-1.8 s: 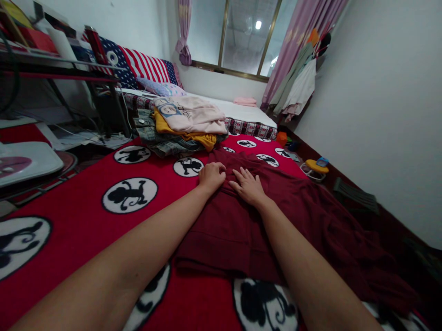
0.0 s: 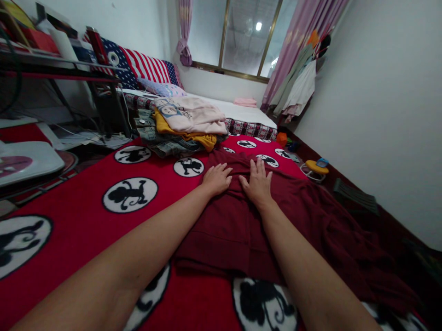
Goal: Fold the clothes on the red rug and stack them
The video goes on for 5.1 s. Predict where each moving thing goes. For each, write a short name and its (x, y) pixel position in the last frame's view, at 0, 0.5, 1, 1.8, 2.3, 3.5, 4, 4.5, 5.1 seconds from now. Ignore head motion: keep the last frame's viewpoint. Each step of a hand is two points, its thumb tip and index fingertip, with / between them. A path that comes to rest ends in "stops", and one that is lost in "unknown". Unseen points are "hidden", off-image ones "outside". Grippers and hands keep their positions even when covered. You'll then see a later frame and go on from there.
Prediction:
right hand: (241, 176)/(251, 161) (234, 176)/(237, 183) (234, 176)/(235, 181) (233, 179)/(233, 175) stops

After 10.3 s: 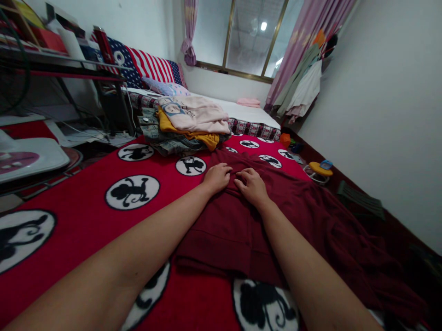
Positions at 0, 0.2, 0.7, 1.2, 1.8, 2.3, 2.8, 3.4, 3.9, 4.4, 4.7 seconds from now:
maroon sweatshirt: (266, 225) (266, 225) (266, 225) (266, 225) (266, 225) (266, 225) (266, 225) (261, 222) (238, 215) (235, 213) (234, 213)
left hand: (229, 173)/(233, 170) (229, 173)/(233, 170) (228, 173)/(233, 170) (229, 173)/(233, 171) (228, 169)/(232, 162) (232, 174)/(233, 169) (232, 174)/(233, 169) (232, 172)/(232, 166) (176, 141)/(176, 136) (225, 175)/(219, 160) (219, 173)/(218, 167)
right hand: (235, 179)/(235, 175) (235, 179)/(235, 174) (235, 179)/(235, 174) (235, 179)/(235, 175) (245, 169)/(253, 154) (236, 183)/(238, 174) (368, 238)/(373, 226) (414, 235)/(422, 237) (262, 167)/(259, 154) (271, 258)/(270, 226) (281, 245)/(274, 236)

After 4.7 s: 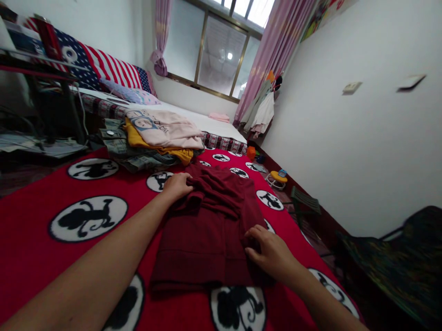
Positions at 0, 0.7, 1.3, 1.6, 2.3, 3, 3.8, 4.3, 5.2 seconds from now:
maroon sweatshirt: (209, 225) (210, 226) (211, 227) (213, 228) (214, 229) (203, 225) (202, 220) (206, 225) (208, 221)
right hand: (250, 248)/(244, 241) (231, 226)/(231, 220) (246, 181)/(247, 177) (239, 177)/(239, 176) (231, 172)/(233, 172) (209, 180)/(209, 175) (205, 187)/(203, 186) (231, 172)/(229, 172) (242, 170)/(244, 164)

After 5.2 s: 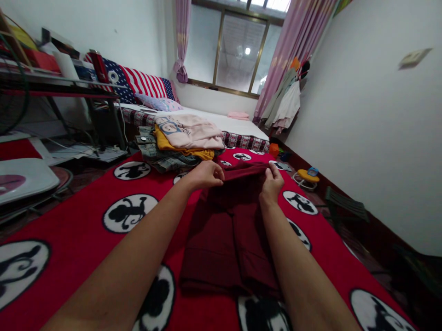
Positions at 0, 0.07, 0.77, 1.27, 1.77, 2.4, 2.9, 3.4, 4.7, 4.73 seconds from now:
maroon sweatshirt: (231, 222) (231, 223) (232, 226) (236, 230) (233, 227) (239, 230) (239, 231) (233, 231) stops
left hand: (220, 184)/(223, 184) (221, 187)/(223, 186) (223, 191)/(222, 188) (224, 187)/(218, 191) (216, 184)/(217, 181) (221, 187)/(226, 187) (234, 196)/(235, 189) (214, 170)/(213, 163) (208, 212)/(220, 202) (203, 212)/(218, 204)
right hand: (266, 169)/(268, 163) (268, 169)/(269, 164) (281, 186)/(292, 180) (244, 171)/(245, 166) (224, 170)/(223, 168) (276, 185)/(278, 190) (284, 183)/(286, 186) (255, 178)/(254, 179) (270, 226)/(259, 212) (274, 228)/(261, 214)

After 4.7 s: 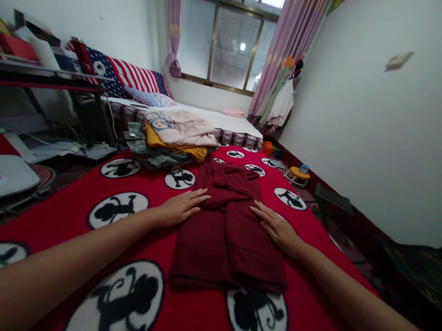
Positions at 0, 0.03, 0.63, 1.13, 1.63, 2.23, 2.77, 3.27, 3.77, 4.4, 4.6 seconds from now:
maroon sweatshirt: (227, 225) (227, 225) (227, 228) (234, 176) (233, 190) (228, 189) (227, 190) (227, 189) (227, 190) (241, 184) (243, 187)
left hand: (199, 209)/(212, 199) (195, 209)/(210, 201) (185, 232)/(192, 243) (204, 155)/(203, 149) (217, 187)/(216, 178) (207, 175)/(208, 169) (221, 182)/(222, 173) (217, 185)/(212, 174) (201, 175)/(197, 164) (225, 175)/(220, 158) (225, 171)/(226, 162)
right hand: (261, 222)/(250, 208) (265, 223)/(252, 210) (262, 251)/(250, 247) (260, 169)/(263, 160) (252, 184)/(256, 179) (253, 180)/(252, 178) (235, 176)/(234, 167) (240, 183)/(242, 178) (261, 182)/(255, 179) (211, 185)/(222, 165) (215, 195)/(229, 165)

